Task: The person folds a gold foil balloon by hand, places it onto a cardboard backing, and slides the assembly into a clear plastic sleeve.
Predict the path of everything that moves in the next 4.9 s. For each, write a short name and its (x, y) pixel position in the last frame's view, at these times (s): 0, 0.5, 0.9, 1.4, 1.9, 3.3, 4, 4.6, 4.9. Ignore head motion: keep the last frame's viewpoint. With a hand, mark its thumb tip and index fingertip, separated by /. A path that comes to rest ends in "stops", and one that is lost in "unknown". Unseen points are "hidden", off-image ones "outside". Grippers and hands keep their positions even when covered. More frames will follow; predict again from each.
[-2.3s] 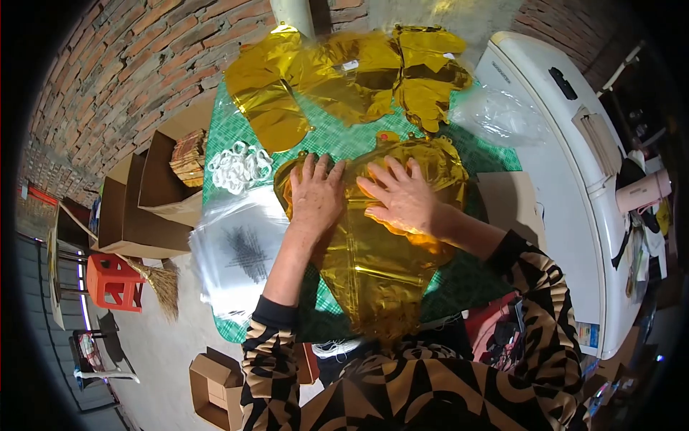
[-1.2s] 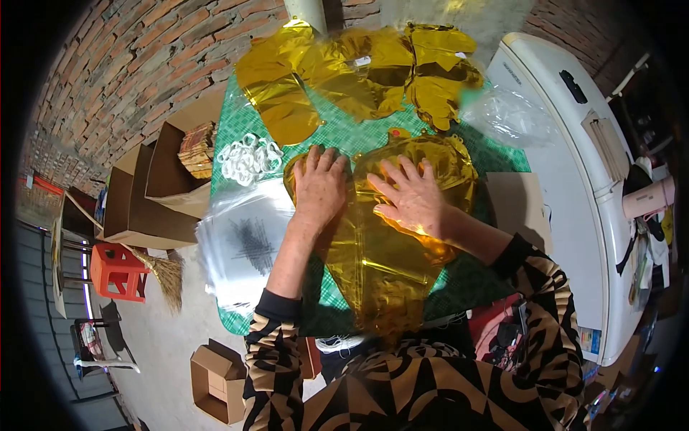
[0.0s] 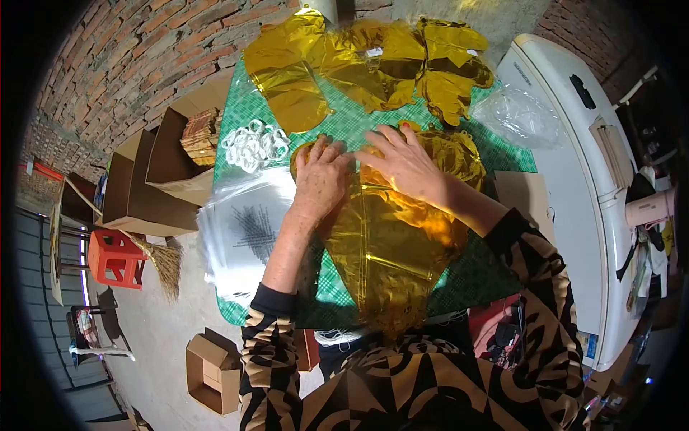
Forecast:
left hand: (345, 169)/(350, 155) (348, 174)/(354, 159) (350, 185)/(358, 168) (344, 245)/(351, 233) (344, 257)/(360, 244) (342, 260)/(361, 247) (345, 252)/(363, 235) (426, 202)/(414, 164) (427, 201)/(415, 164)
right hand: (382, 166)/(360, 151) (381, 166)/(360, 151) (411, 229)/(400, 210) (445, 296)/(440, 278) (438, 300)/(432, 283) (438, 300)/(435, 277) (438, 303)/(436, 279) (469, 169)/(477, 153) (466, 152)/(475, 143)

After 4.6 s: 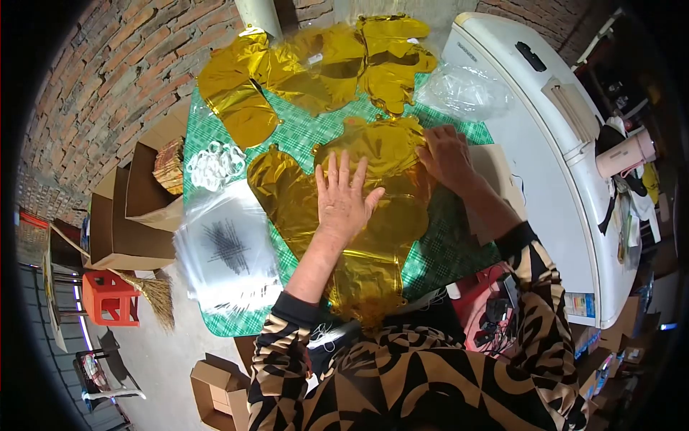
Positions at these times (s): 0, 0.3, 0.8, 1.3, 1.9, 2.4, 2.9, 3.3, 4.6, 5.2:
left hand: (379, 190)/(362, 157) (380, 189)/(363, 156) (380, 190)/(366, 157) (380, 189)/(365, 157) (380, 190)/(360, 168) (381, 188)/(354, 164) (380, 189)/(355, 165) (381, 189)/(356, 159) (365, 152)/(363, 129) (364, 153)/(362, 128)
right hand: (419, 151)/(425, 135) (416, 136)/(424, 126) (392, 118)/(396, 119) (384, 115)/(389, 111) (389, 141)/(385, 140) (381, 151)/(375, 148) (382, 147)/(378, 131) (375, 164)/(368, 136) (375, 168)/(367, 140) (381, 195)/(379, 176)

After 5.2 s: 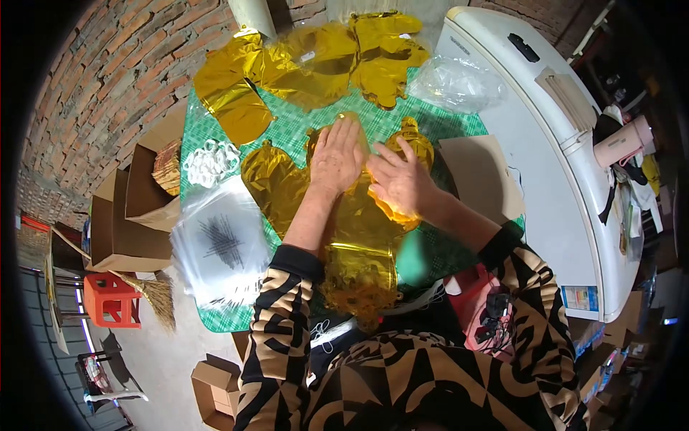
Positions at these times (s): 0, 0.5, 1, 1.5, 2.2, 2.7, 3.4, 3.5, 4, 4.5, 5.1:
gold foil balloon: (352, 213) (354, 211) (347, 215) (349, 216) (346, 213) (341, 214) (340, 216) (340, 216) (342, 219) stops
left hand: (357, 146)/(354, 122) (357, 148)/(353, 122) (362, 155)/(354, 124) (359, 154)/(355, 123) (358, 151)/(356, 120) (328, 128)/(313, 124) (326, 163)/(313, 144) (328, 159)/(314, 132) (367, 172)/(367, 147) unknown
right hand: (373, 187)/(371, 168) (421, 148)/(425, 134) (370, 121)/(368, 126) (391, 193)/(384, 169) (367, 209)/(366, 181) (366, 208)/(365, 182) (367, 209)/(368, 176) (366, 210)/(368, 176) (366, 213)/(369, 181) (383, 283)/(381, 242) (398, 272)/(387, 258)

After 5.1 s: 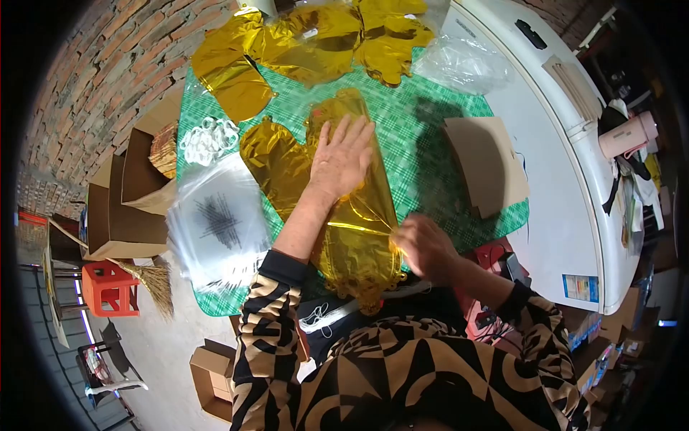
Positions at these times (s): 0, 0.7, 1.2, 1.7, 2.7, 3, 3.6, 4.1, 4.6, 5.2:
left hand: (369, 150)/(371, 123) (323, 138)/(312, 111) (252, 155)/(233, 151) (287, 116)/(287, 124) (332, 160)/(321, 129) (343, 172)/(326, 135) (334, 175)/(322, 141) (343, 180)/(333, 143) (350, 183)/(340, 146) (351, 184)/(338, 146)
right hand: (402, 253)/(391, 237) (355, 147)/(351, 131) (350, 151)/(346, 138) (349, 148)/(346, 135) (353, 150)/(363, 136) (359, 148)/(364, 132) (360, 139)/(370, 135) (365, 138)/(369, 130) (377, 125)/(382, 108) (340, 159)/(329, 127)

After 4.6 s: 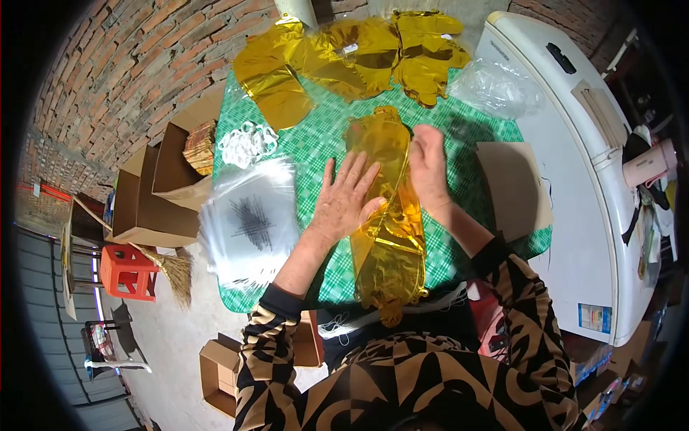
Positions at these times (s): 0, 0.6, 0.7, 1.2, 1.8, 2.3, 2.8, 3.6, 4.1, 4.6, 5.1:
left hand: (383, 199)/(376, 163) (384, 200)/(374, 162) (383, 200)/(374, 163) (383, 199)/(374, 162) (384, 185)/(376, 146) (395, 159)/(398, 134) (400, 172)/(399, 136) unknown
right hand: (412, 145)/(417, 129) (375, 175)/(366, 143) (379, 163)/(371, 133) (377, 177)/(363, 148) (398, 201)/(386, 174) (402, 212)/(387, 179) (378, 257)/(345, 227) (404, 312)/(385, 297) (401, 289)/(389, 274) (401, 256)/(399, 252) (401, 272)/(390, 261)

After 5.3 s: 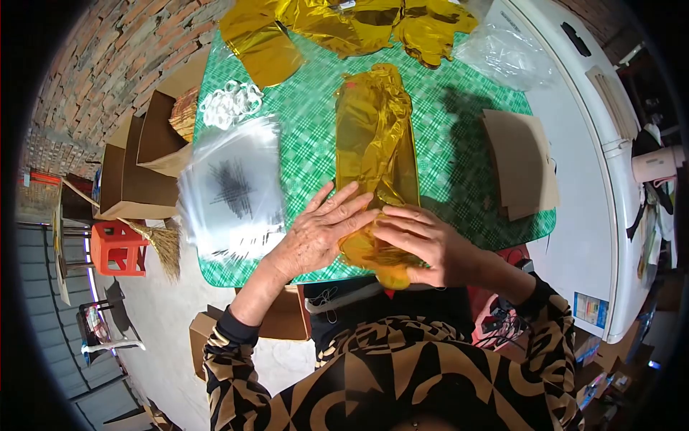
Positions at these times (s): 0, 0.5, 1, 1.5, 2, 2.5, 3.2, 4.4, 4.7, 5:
gold foil balloon: (377, 175) (386, 210) (391, 226) (386, 169) (389, 154) (393, 149) (387, 151) stops
left hand: (342, 233)/(376, 210) (359, 269)/(392, 251) (353, 281)/(389, 236) (366, 217)/(364, 215) (359, 184)/(362, 177) (357, 206)/(359, 189) (348, 207)/(337, 166) (361, 194)/(346, 154) (416, 207)/(396, 156) (418, 210)/(403, 164)
right hand: (398, 277)/(379, 234) (422, 238)/(400, 214) (416, 260)/(397, 246) (414, 214)/(400, 206) (412, 170)/(399, 174) (421, 165)/(406, 166) (425, 181)/(424, 167) (427, 202)/(434, 177) (427, 203)/(435, 178) (433, 200)/(441, 173)

